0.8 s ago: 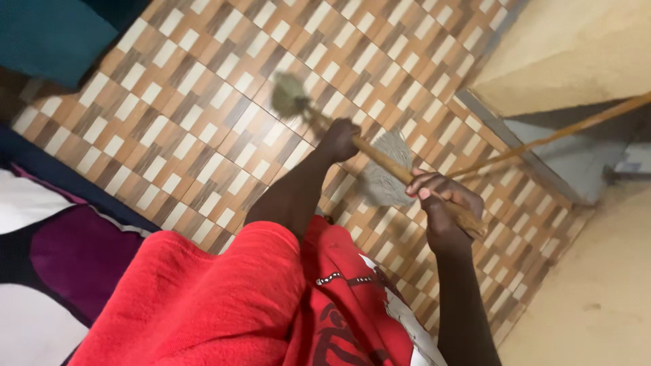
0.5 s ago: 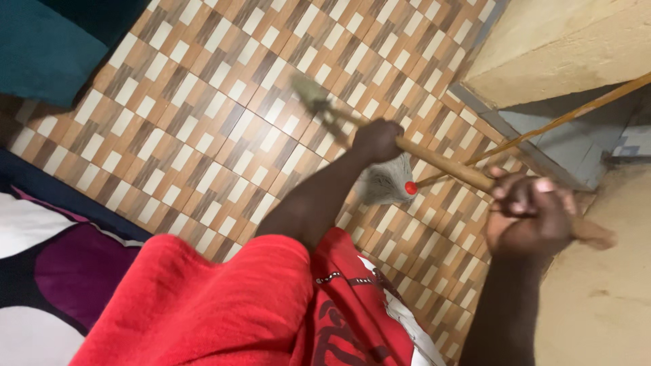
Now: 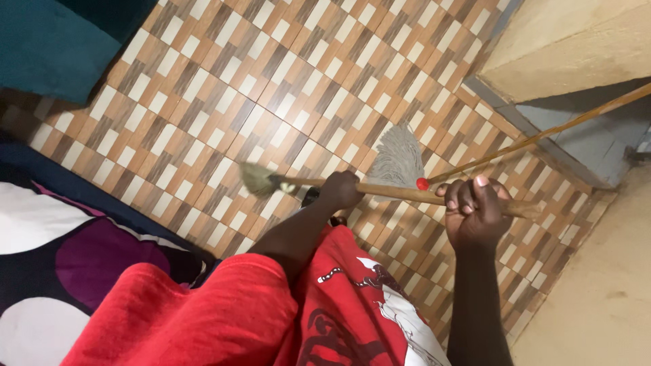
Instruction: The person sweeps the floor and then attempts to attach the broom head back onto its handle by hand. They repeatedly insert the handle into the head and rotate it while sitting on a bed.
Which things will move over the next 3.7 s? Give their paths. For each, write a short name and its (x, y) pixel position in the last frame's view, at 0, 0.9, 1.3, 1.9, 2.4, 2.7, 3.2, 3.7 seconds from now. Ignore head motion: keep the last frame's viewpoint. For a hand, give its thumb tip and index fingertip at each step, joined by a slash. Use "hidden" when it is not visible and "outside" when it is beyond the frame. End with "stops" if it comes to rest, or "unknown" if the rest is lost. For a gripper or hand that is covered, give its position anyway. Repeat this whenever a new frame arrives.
wooden-handled broom: (381, 190) (407, 241) (346, 292) (535, 239) (421, 258) (417, 214) (498, 120) (418, 120)
left hand: (363, 192)/(357, 190) (384, 233)/(375, 223) (339, 274)/(329, 274) (496, 214)/(485, 206) (399, 248)/(390, 246) (393, 204)/(386, 203) (470, 108)/(455, 108) (395, 135)/(387, 132)
right hand: (484, 181)/(481, 205) (532, 241)/(528, 261) (410, 281)/(422, 294) outside (528, 248)/(535, 266) (521, 210)/(530, 227) (592, 154)/(591, 174) (549, 97)/(548, 107)

